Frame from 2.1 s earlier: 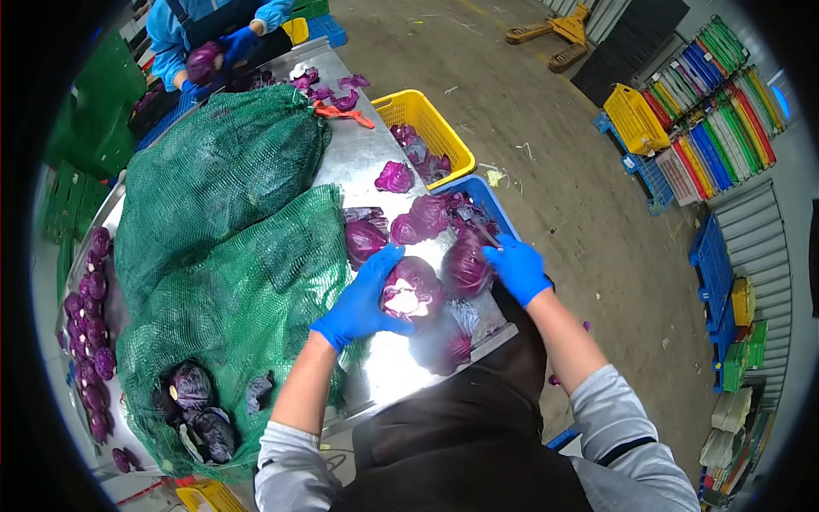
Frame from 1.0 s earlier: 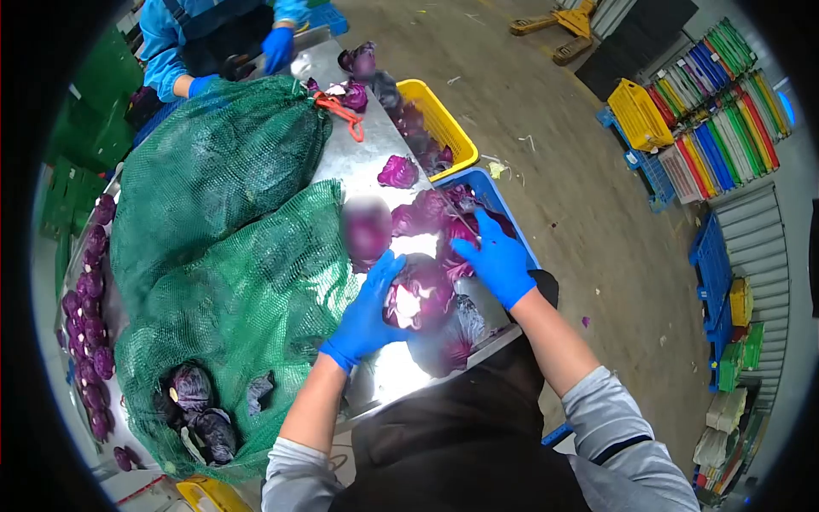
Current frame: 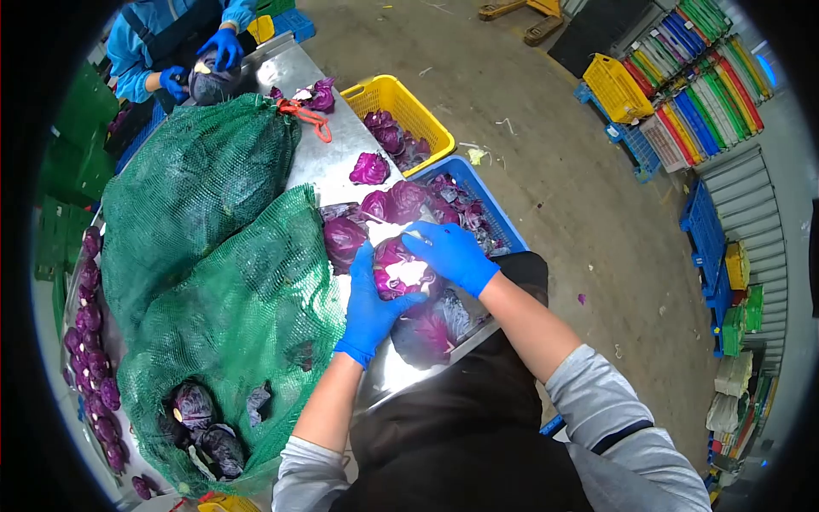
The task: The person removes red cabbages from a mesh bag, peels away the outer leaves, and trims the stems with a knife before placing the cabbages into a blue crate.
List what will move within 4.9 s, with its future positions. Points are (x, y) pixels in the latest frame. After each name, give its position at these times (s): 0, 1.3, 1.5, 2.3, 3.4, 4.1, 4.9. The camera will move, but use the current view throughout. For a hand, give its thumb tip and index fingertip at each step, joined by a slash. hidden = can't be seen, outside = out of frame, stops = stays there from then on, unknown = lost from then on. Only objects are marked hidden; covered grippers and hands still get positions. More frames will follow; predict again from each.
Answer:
large red cabbage: (404, 270) (407, 274) (412, 263) (404, 281) (412, 281) (419, 316) (389, 327)
trimming knife: hidden hidden (431, 227) hidden (386, 217) (395, 226) (405, 235)
left hand: (421, 297)/(367, 247) (419, 300)/(364, 260) (442, 286)/(372, 239) (415, 316)/(370, 253) (437, 314)/(363, 263) (439, 341)/(406, 292) (402, 351)/(367, 286)
right hand: (407, 243)/(407, 233) (424, 273)/(431, 239) (427, 266)/(449, 214) (469, 245)/(485, 232) (401, 222)/(388, 205) (439, 311)/(429, 276) (422, 262)/(429, 258)

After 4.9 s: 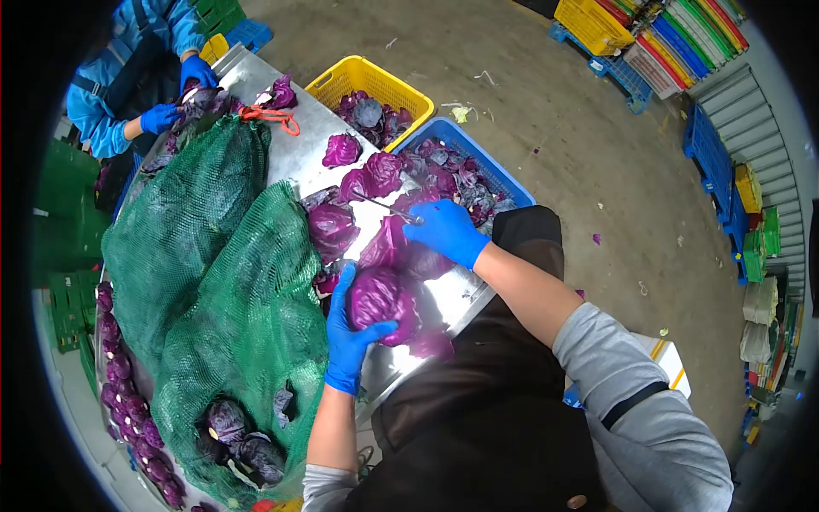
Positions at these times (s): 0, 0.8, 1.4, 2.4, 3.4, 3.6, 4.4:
large red cabbage: (381, 305) (367, 280) (378, 260) (410, 245) (399, 261) (404, 261) (390, 292)
trimming knife: (385, 207) (392, 220) (397, 230) (422, 169) (357, 233) (337, 210) (397, 172)
left hand: (398, 327)/(352, 267) (346, 280)/(333, 255) (388, 291)/(329, 266) (435, 266)/(364, 225) (422, 287)/(361, 234) (429, 284)/(361, 230) (417, 326)/(351, 283)
right hand: (408, 230)/(415, 225) (410, 257)/(403, 248) (401, 273)/(392, 218) (429, 199)/(428, 178) (382, 252)/(359, 199) (363, 232)/(346, 188) (413, 204)/(408, 181)

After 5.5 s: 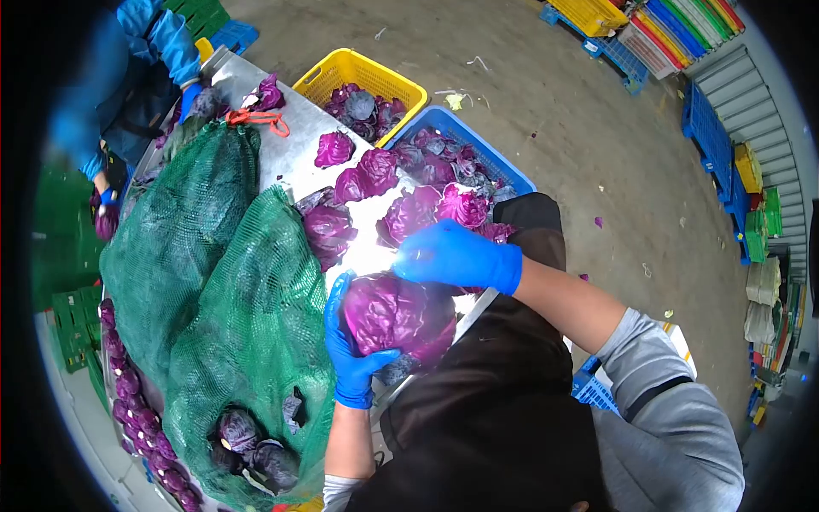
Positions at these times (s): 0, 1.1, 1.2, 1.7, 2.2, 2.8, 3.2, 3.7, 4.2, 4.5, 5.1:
large red cabbage: (385, 315) (357, 306) (364, 306) (344, 316) (347, 318) (355, 324) (370, 323) (374, 300) (296, 340) (234, 371) (147, 445)
trimming knife: hidden hidden (335, 263) (353, 239) (370, 260) (334, 303) (393, 300) (464, 290) (436, 191) (427, 160) (391, 214)
left hand: (405, 353)/(342, 281) (308, 305)/(335, 277) (314, 302)/(340, 276) (378, 308)/(362, 281) (299, 321)/(318, 284) (299, 318)/(329, 283) (313, 311)/(344, 286) (322, 297)/(340, 277) (327, 317)/(306, 295) (231, 367)/(222, 336) (156, 474)/(139, 452)
right hand: (409, 278)/(397, 268) (385, 280)/(367, 244) (371, 300)/(354, 265) (383, 298)/(370, 269) (376, 333)/(368, 283) (384, 333)/(359, 295) (395, 336)/(377, 300) (446, 327)/(447, 314) (415, 288)/(417, 291) (434, 183)/(430, 175) (405, 235)/(396, 225)

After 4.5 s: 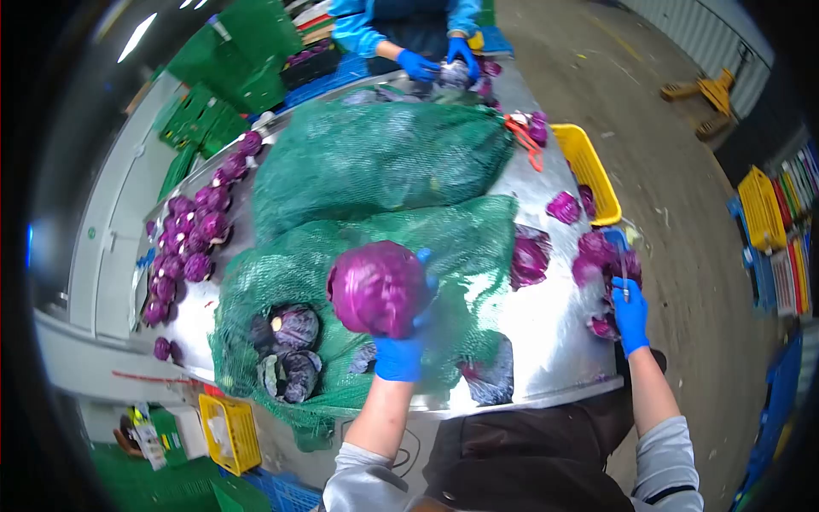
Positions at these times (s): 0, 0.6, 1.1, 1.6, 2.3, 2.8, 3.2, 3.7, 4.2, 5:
large red cabbage: (379, 289) (196, 251) (205, 281) (205, 281) (205, 281) (205, 281) hidden hidden hidden hidden
trimming knife: (623, 271) (574, 287) (573, 292) (581, 285) (579, 292) (564, 295) (580, 343) (573, 317) (565, 306) (604, 340)
small red cabbage: (294, 326) (294, 326) (294, 326) (294, 326) (322, 314) (466, 327) (544, 314) (553, 306) (550, 303) (566, 324)
left hand: (407, 287)/(410, 259) (177, 274)/(183, 246) (173, 249)/(195, 231) (292, 334)/(276, 330) (338, 310)/(304, 306) (486, 360)/(465, 293) (549, 342)/(563, 284) (559, 331)/(562, 271) (557, 327)/(556, 271) (576, 346)/(573, 297)
right hand: (617, 290)/(616, 282) (573, 309)/(571, 297) (563, 297)/(559, 297) (569, 299)/(563, 302) (570, 303)/(564, 305) (555, 322)/(552, 314) (581, 352)/(580, 342) (575, 345)/(577, 340) (567, 326)/(566, 326) (597, 343)/(608, 320)

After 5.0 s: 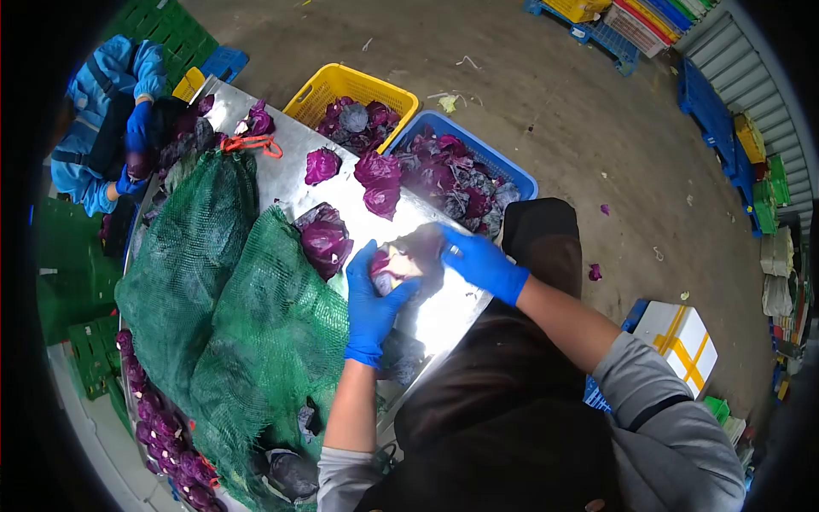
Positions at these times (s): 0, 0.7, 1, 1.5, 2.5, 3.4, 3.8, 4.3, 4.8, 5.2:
trimming knife: (448, 248) (369, 253) (366, 239) (363, 250) (418, 208) (432, 227) (410, 244) (410, 250) (407, 216) (412, 220)
small red cabbage: (395, 270) (386, 281) (391, 280) (389, 286) (410, 277) (418, 257) (420, 262) (419, 259) (418, 273) (408, 275)
left hand: (415, 286)/(373, 246) (385, 303)/(360, 274) (380, 296)/(361, 283) (363, 297)/(355, 290) (437, 304)/(372, 257) (402, 272)/(368, 247) (451, 273)/(397, 239) (450, 268)/(413, 245) (454, 291)/(386, 256) (445, 306)/(382, 245)
right hand: (442, 258)/(435, 226) (390, 287)/(377, 249) (397, 283)/(389, 246) (392, 296)/(388, 258) (412, 220)/(411, 216) (430, 239)/(423, 208) (438, 265)/(438, 226) (438, 270)/(433, 223) (427, 237)/(426, 228) (416, 271)/(405, 226)

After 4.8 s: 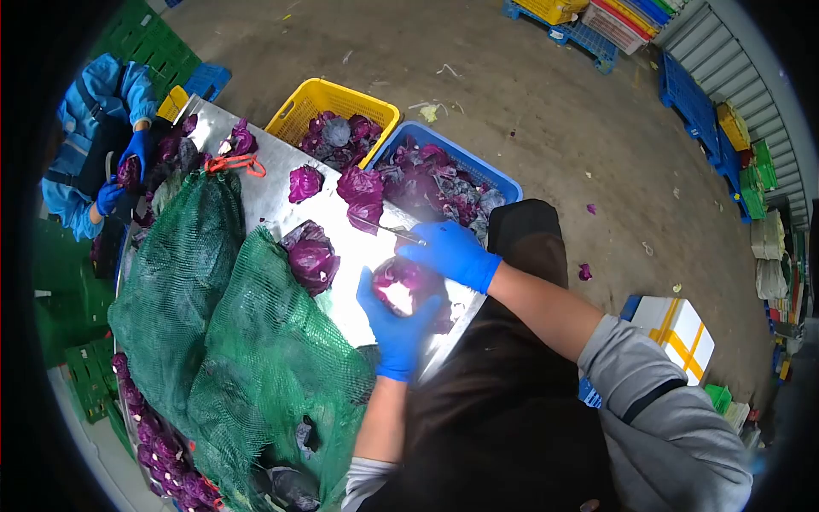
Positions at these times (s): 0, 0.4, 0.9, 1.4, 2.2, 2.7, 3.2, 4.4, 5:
trimming knife: (390, 230) (396, 234) (403, 237) (376, 290) (363, 295) (355, 298) hidden (361, 263) (350, 257)
small red cabbage: (404, 287) (394, 289) (388, 320) (400, 313) (367, 292) (366, 293) (372, 296) (381, 274) (383, 291)
left hand: (440, 302)/(371, 271) (433, 319)/(367, 261) (416, 336)/(336, 293) (430, 333)/(343, 285) (363, 300)/(349, 284) (366, 299)/(344, 283) (340, 311)/(370, 292) (408, 277)/(357, 258) (414, 302)/(347, 279)
right hand: (411, 251)/(410, 241) (402, 285)/(389, 241) (412, 254)/(407, 249) (396, 301)/(394, 286) (391, 299)/(401, 278) (391, 307)/(398, 293) (394, 284)/(388, 251) (396, 266)/(394, 255) (380, 279)/(381, 258)

